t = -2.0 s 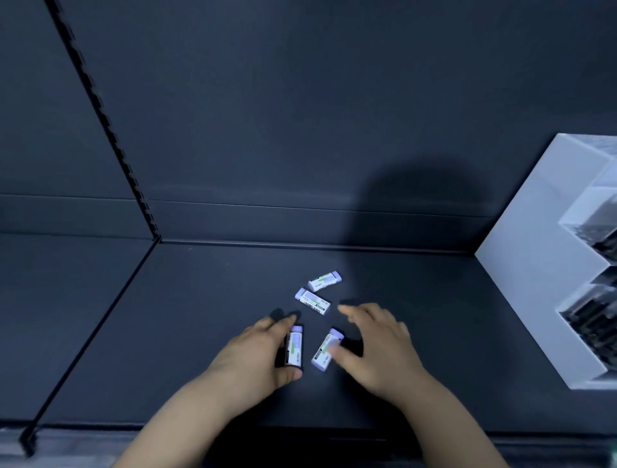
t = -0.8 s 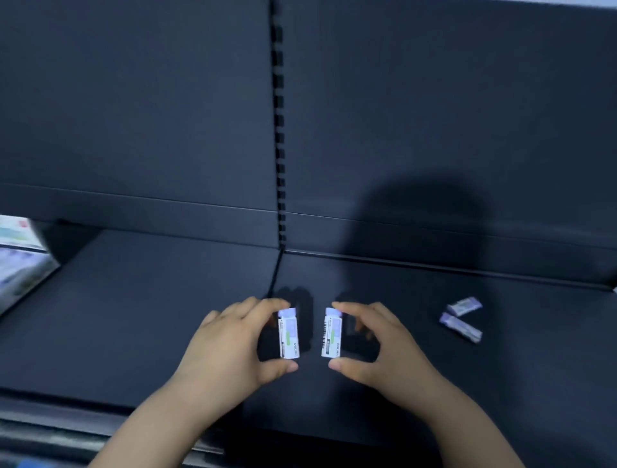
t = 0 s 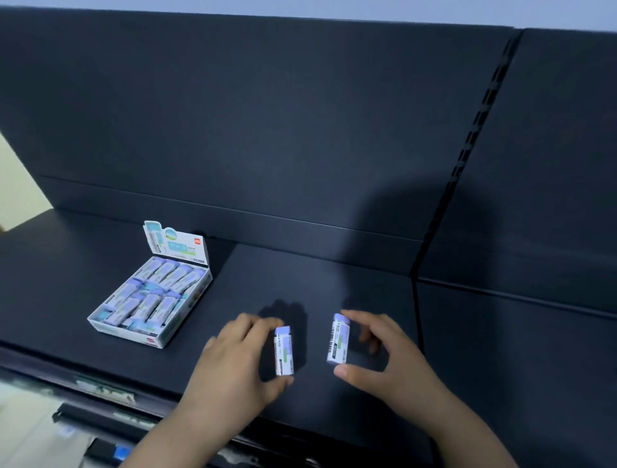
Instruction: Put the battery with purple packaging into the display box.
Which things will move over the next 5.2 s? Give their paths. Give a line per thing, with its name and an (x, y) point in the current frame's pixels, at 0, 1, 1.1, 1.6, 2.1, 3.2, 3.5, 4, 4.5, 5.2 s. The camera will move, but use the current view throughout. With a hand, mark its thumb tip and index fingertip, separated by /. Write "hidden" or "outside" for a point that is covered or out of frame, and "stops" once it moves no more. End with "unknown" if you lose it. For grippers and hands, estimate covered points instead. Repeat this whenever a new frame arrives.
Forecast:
small purple and white pack: (283, 350) (104, 277) stops
small purple and white pack: (338, 339) (128, 285) stops
left hand: (291, 393)/(285, 329) (126, 294)/(143, 248) (132, 294)/(145, 250) (169, 284)/(189, 270) (353, 353)/(356, 320) outside outside outside outside/(612, 347) outside/(608, 348)
right hand: (339, 378)/(336, 316) (151, 291)/(182, 250) (159, 293)/(185, 259) (195, 298)/(215, 271) (369, 348)/(378, 312) outside outside outside outside outside

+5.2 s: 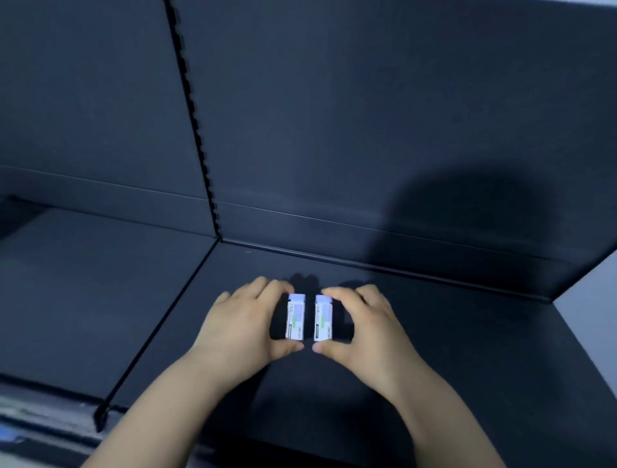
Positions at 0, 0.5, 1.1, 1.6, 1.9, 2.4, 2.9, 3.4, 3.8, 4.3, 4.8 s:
small purple and white pack: (295, 317) outside outside outside outside outside stops
small purple and white pack: (323, 317) (20, 332) outside outside outside outside stops
left hand: (307, 342)/(296, 285) outside outside outside outside outside outside outside outside outside outside
right hand: (312, 343)/(318, 286) (6, 365)/(33, 291) outside outside outside outside outside outside outside outside outside

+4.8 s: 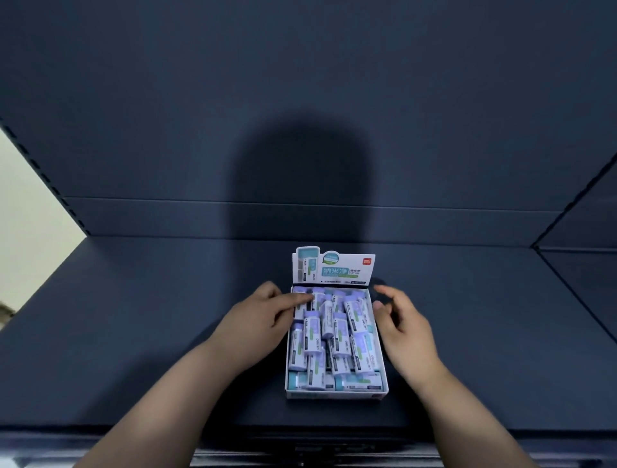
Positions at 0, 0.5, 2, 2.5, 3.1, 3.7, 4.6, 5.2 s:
small purple and white pack: (328, 317) (328, 317) hidden (332, 301) stops
left hand: (292, 304)/(314, 288) (325, 333)/(320, 293) (338, 313)/(327, 311) (334, 310)/(322, 315) (357, 348)/(343, 300) (356, 365)/(327, 338) (355, 367)/(327, 339) (358, 369)/(330, 339)
right hand: (374, 302)/(371, 289) (321, 336)/(324, 276) (347, 319)/(347, 282) (356, 312)/(355, 278) (356, 342)/(355, 294) (359, 319)/(364, 301) (353, 305)/(359, 297) (360, 329)/(364, 282)

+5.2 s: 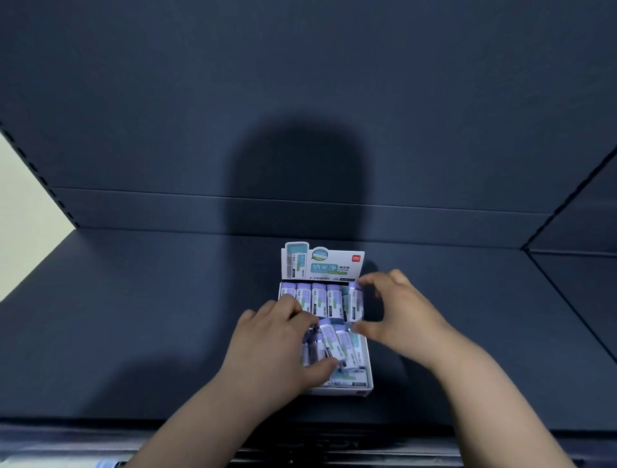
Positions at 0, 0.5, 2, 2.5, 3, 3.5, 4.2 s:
small purple and white pack: (331, 341) (332, 341) (330, 347) (330, 348) (330, 348) (334, 349) (342, 331)
left hand: (343, 365)/(317, 335) (343, 362)/(322, 316) (344, 376)/(315, 342) (344, 376)/(324, 317) (342, 375)/(318, 334) (340, 379)/(321, 336) (335, 350)/(326, 329)
right hand: (347, 326)/(353, 279) (344, 318)/(345, 279) (337, 372)/(348, 320) (340, 378)/(340, 322) (342, 359)/(342, 311) (332, 389)/(326, 307) (327, 357)/(331, 298)

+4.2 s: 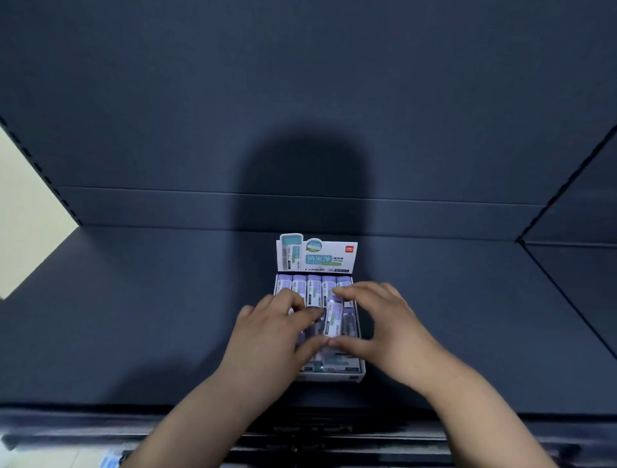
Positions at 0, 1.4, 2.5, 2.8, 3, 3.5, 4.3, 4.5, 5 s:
small purple and white pack: (334, 317) (330, 327) stops
small purple and white pack: hidden hidden hidden hidden (298, 334) (298, 326) (295, 323) (292, 324) (271, 298)
left hand: (328, 336)/(320, 317) (315, 344)/(311, 314) (333, 364)/(320, 302) (329, 367)/(309, 319) (316, 364)/(303, 304) (317, 356)/(304, 300) (305, 307)/(299, 299) (310, 318)/(295, 300) (271, 289)/(270, 264)
right hand: (321, 343)/(325, 287) (322, 350)/(318, 299) (325, 342)/(313, 289) (322, 354)/(310, 297) (313, 353)/(302, 299) (306, 349)/(303, 278) (323, 307)/(331, 257) (315, 305)/(326, 261) (285, 363)/(293, 347)

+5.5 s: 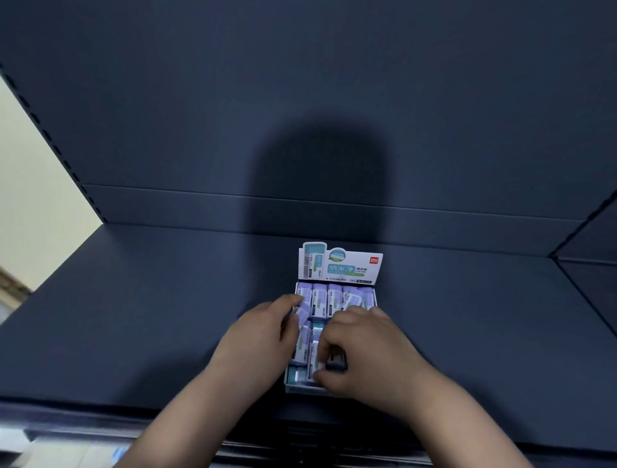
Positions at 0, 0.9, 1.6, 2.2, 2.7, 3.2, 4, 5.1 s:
small purple and white pack: (301, 316) (298, 317) (321, 307) (319, 372) stops
small purple and white pack: (352, 303) (352, 303) (352, 303) (352, 303) (352, 303) (351, 300) (377, 368) (361, 378)
small purple and white pack: (315, 355) (318, 339) stops
left hand: (303, 306)/(307, 287) (296, 307)/(302, 286) (327, 312)/(324, 310) (299, 342)/(313, 327) (322, 347)/(325, 323) (315, 344)/(319, 333) (314, 335)/(342, 317) (314, 338)/(342, 329)
right hand: (307, 367)/(313, 351) (312, 364)/(332, 350) (325, 317)/(317, 312) (312, 354)/(304, 350) (315, 350)/(328, 346) (338, 297)/(362, 293) (382, 371)/(387, 362) (361, 340)/(347, 325)

